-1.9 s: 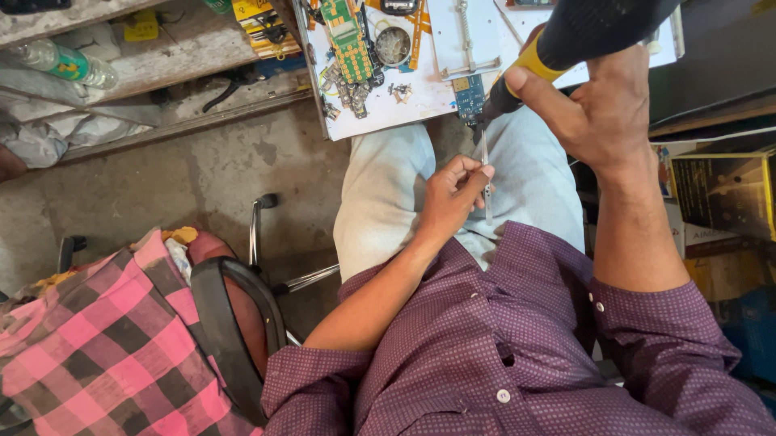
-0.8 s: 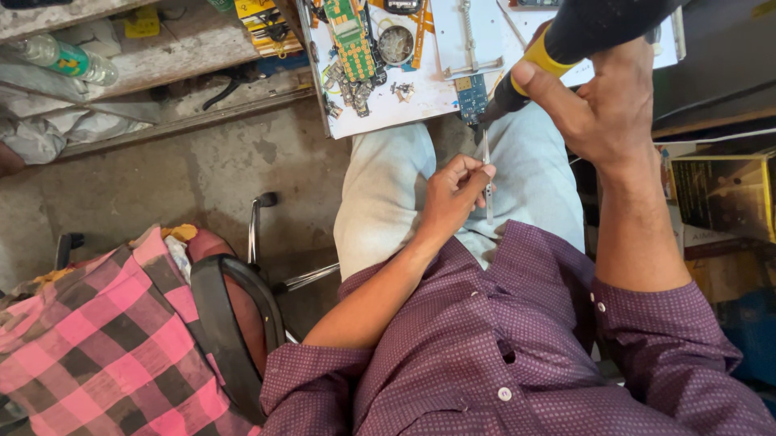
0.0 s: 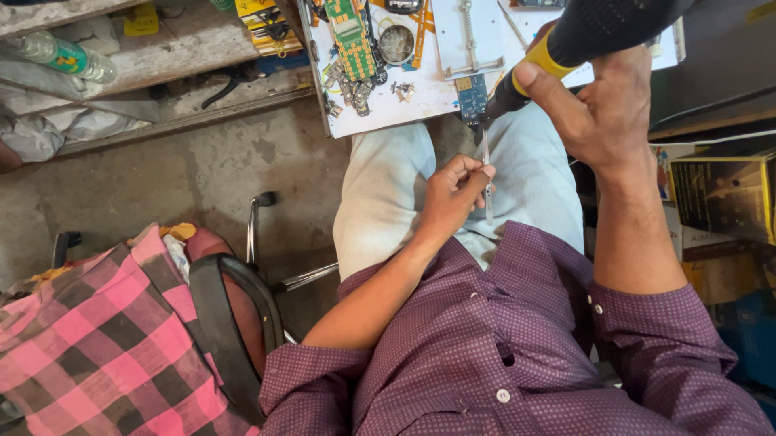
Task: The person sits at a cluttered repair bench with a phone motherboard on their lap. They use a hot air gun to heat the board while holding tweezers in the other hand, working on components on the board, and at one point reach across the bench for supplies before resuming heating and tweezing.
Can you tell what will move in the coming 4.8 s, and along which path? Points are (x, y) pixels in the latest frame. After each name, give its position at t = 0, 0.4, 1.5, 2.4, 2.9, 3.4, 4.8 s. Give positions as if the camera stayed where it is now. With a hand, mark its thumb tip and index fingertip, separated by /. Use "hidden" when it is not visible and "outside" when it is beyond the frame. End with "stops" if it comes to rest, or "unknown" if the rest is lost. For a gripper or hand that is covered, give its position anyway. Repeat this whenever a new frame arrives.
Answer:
right hand: (533, 77)/(543, 54) (533, 77)/(543, 54) (542, 69)/(550, 49) (535, 71)/(546, 50) (542, 69)/(549, 50) stops

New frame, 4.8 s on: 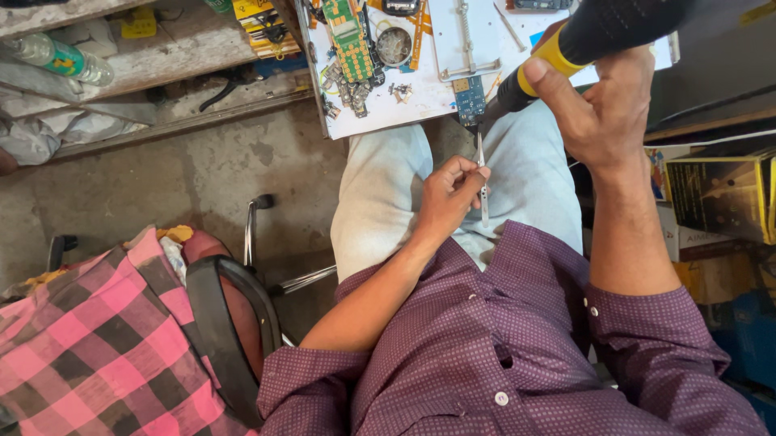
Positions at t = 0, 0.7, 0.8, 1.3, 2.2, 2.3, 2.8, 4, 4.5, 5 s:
black and yellow hot air gun: (555, 57) (556, 55) (551, 59) (550, 58) (554, 55) (554, 55) (582, 68) (569, 127) (591, 117) (592, 116)
metal tweezers: (483, 174) (482, 175) (482, 175) (482, 173) (482, 173) (482, 173) (466, 169) outside outside outside
left hand: (486, 171)/(484, 177) (486, 170)/(484, 176) (486, 170)/(484, 176) (486, 170)/(484, 176) (486, 171)/(483, 176) (486, 171)/(483, 176) (470, 172)/(465, 178) outside outside outside
right hand: (541, 72)/(546, 56) (539, 70)/(545, 54) (539, 74)/(544, 57) (535, 71)/(542, 56) (538, 69)/(545, 55) (539, 71)/(546, 56) (557, 87)/(602, 39) (538, 140)/(602, 97) (557, 134)/(624, 90) (559, 133)/(623, 92)

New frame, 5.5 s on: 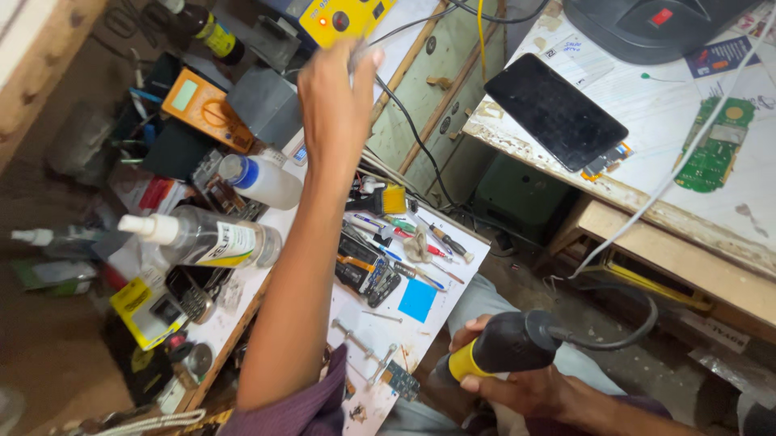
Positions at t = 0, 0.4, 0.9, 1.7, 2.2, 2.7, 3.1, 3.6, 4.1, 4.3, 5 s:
black and yellow hot air gun: (473, 358) (510, 356) (497, 409) (511, 344) (519, 304) (539, 285) (556, 293) (552, 294) (550, 295) (549, 296) (555, 302)
metal tweezers: (358, 55) (304, 366) outside (332, 361) (348, 313) (343, 261) (358, 19) outside outside outside (371, 11)
left hand: (374, 55)/(354, 43) (280, 339)/(298, 308) outside/(308, 422) (315, 367)/(329, 330) (326, 315)/(342, 284) (321, 242)/(339, 224) (364, 27)/(350, 23) (364, 4)/outside (356, 0)/outside outside (382, 21)/(372, 1)
right hand: (469, 385)/(471, 330) (502, 376)/(505, 327) (504, 425)/(492, 370) (519, 362)/(515, 304) (530, 328)/(527, 269) (535, 307)/(552, 258) (547, 308)/(578, 270) (542, 309)/(571, 272) (542, 311)/(568, 275) (540, 313)/(566, 276) (542, 319)/(570, 281)

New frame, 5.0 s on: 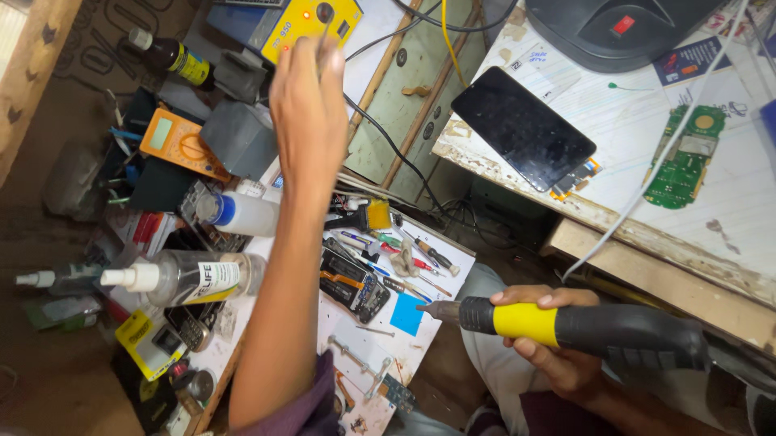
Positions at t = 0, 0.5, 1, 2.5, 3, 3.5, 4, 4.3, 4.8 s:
black and yellow hot air gun: (533, 323) (522, 356) (500, 410) (478, 334) (485, 328) (487, 359) (534, 377) (532, 349) (504, 433)
metal tweezers: (324, 51) (307, 423) outside outside (436, 404) (432, 389) (488, 375) outside outside
left hand: (336, 60)/(324, 40) (287, 416)/(285, 381) outside outside (463, 392)/(452, 390) (462, 378)/(449, 378) (532, 399)/(499, 381) (433, 423)/(441, 392) outside
right hand: (522, 340)/(547, 301) (528, 381)/(525, 319) (509, 430)/(493, 366) (498, 317)/(478, 336) (507, 328)/(479, 320) (508, 378)/(479, 338) (529, 395)/(526, 349) (536, 376)/(520, 339) outside/(496, 421)

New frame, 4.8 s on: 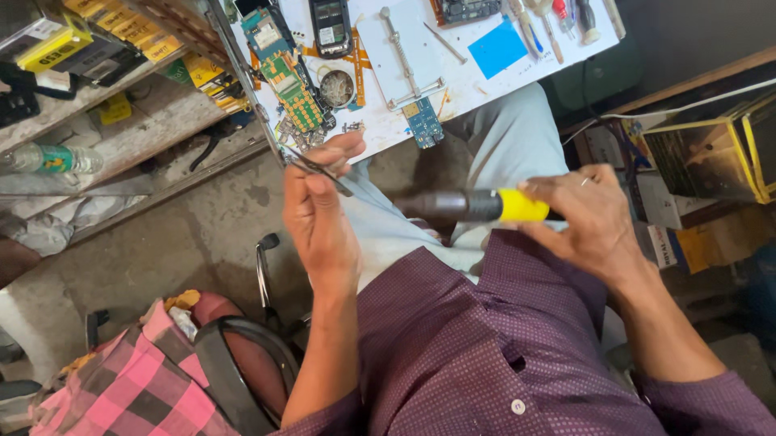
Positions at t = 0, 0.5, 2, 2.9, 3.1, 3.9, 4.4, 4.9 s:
black and yellow hot air gun: (521, 206) (518, 199) (608, 150) (591, 74) (561, 70) (496, 81) (484, 88) (494, 77)
metal tweezers: (315, 171) (338, 176) (519, 137) (412, 212) (442, 198) (449, 198) (458, 201) (459, 201)
left hand: (314, 181)/(336, 156) (338, 188)/(363, 164) (575, 126)/(568, 134) (411, 222)/(421, 205) (441, 206)/(451, 193) (446, 195)/(458, 188) (457, 199)/(462, 191) (458, 200)/(464, 190)
right hand: (524, 222)/(530, 191) (521, 218)/(514, 186) (589, 201)/(640, 119) (572, 96)/(591, 56) (539, 91)/(562, 61) (481, 106)/(489, 83) (468, 105)/(482, 87) (481, 101)/(499, 75)

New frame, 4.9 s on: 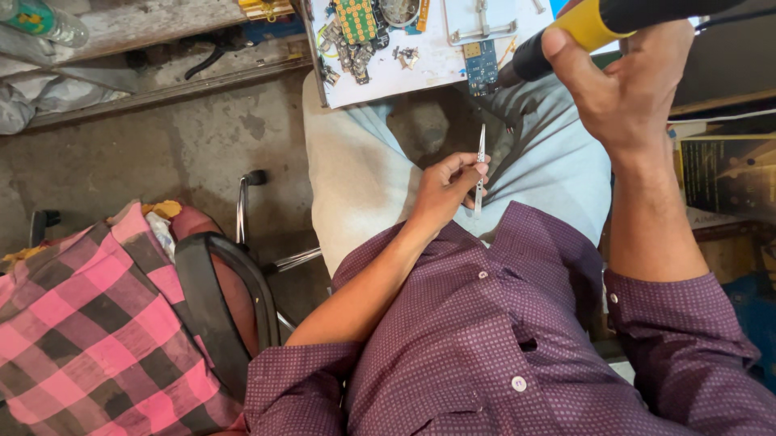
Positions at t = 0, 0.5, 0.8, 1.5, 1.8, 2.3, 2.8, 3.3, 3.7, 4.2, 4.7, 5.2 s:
black and yellow hot air gun: (584, 25) (623, 19) (619, 22) (583, 34) (565, 39) (559, 41) (567, 37) (574, 35) stops
right hand: (560, 51)/(592, 24) (599, 36)/outside (595, 40)/(644, 2) (557, 56)/(582, 29) (542, 61)/(560, 42) (540, 64)/(560, 43) (548, 58)/(568, 38) (550, 57)/(579, 29) (550, 56)/(578, 29) (552, 57)/(584, 27) (553, 56)/(575, 32) (548, 53)/(570, 35)

